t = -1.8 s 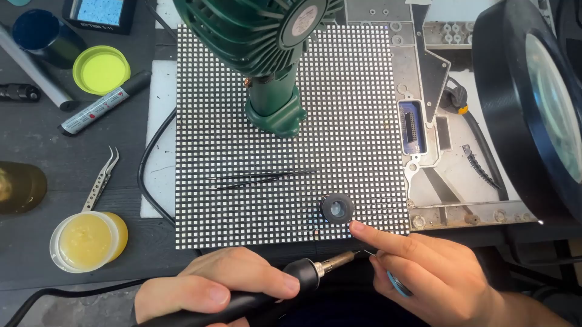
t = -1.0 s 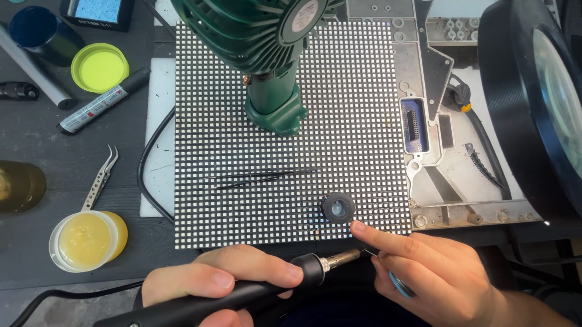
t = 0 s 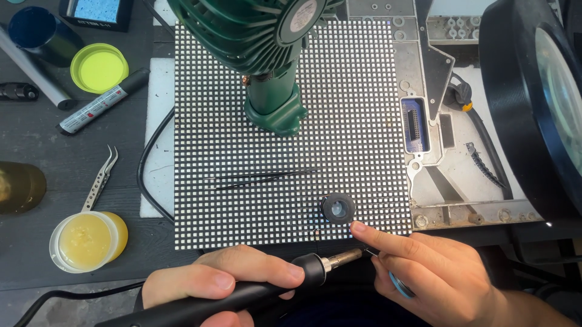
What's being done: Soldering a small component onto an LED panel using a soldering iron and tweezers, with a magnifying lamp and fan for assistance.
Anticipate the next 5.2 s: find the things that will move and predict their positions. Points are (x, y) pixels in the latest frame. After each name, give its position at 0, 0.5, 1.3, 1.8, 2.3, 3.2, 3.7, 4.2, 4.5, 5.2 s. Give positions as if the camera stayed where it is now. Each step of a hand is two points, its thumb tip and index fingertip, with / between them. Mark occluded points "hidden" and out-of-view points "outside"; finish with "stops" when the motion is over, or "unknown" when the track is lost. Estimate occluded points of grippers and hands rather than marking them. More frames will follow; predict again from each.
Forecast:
left hand: (216, 320)/(221, 287) (217, 317)/(219, 285) (222, 313)/(221, 282) (220, 315)/(222, 284) (221, 310)/(222, 280) stops

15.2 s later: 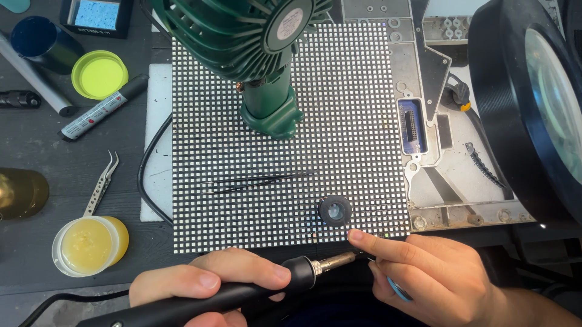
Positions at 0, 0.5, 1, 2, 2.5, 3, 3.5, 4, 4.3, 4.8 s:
left hand: (206, 312)/(205, 284) (210, 311)/(210, 286) (200, 320)/(210, 285) (205, 311)/(213, 281) (202, 310)/(206, 285) (210, 311)/(202, 286) (200, 315)/(197, 289) (197, 311)/(206, 285) (196, 319)/(208, 283) (196, 319)/(204, 288)

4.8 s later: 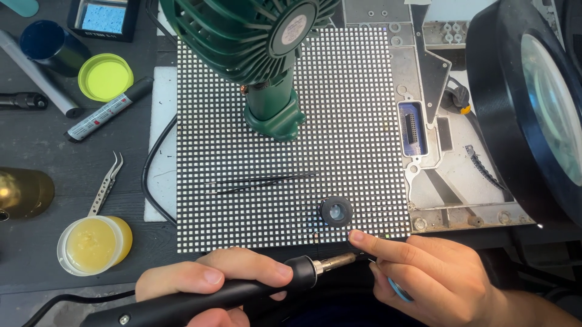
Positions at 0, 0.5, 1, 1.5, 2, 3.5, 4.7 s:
black soldering iron: (229, 293) (229, 294) (225, 294) (221, 295) (216, 298) hidden outside
left hand: (201, 312)/(208, 283) (201, 311)/(206, 280) (202, 310)/(204, 283) (201, 308)/(202, 283) (191, 313)/(194, 285) unknown
right hand: (376, 261)/(393, 278) (378, 257)/(392, 277) (380, 256)/(394, 276) (381, 258)/(395, 278) (382, 257)/(397, 278) outside outside

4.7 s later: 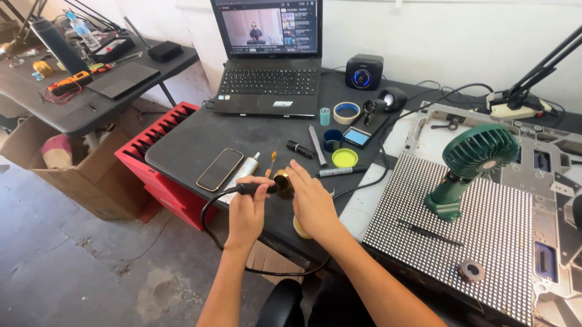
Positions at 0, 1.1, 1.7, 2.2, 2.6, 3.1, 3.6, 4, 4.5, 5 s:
black soldering iron: (254, 188) (250, 187) (271, 193) (341, 227) (442, 236) (433, 227) (433, 232) stops
blue solder wire spool: hidden hidden hidden outside outside outside outside outside outside (505, 325)
left hand: (263, 184)/(271, 183) (257, 182)/(270, 181) (262, 194)/(269, 184) (328, 240)/(328, 213) (448, 242)/(442, 235) (426, 232)/(435, 225) (428, 240)/(439, 237) (428, 240)/(438, 232) (428, 240)/(439, 234) (428, 237)/(433, 231)
right hand: (303, 196)/(288, 170) (303, 198)/(283, 175) (315, 190)/(312, 169) outside outside (510, 323)/(514, 317) (498, 309)/(505, 314) (495, 311)/(500, 315) (489, 318)/(497, 310) (485, 307)/(492, 304)

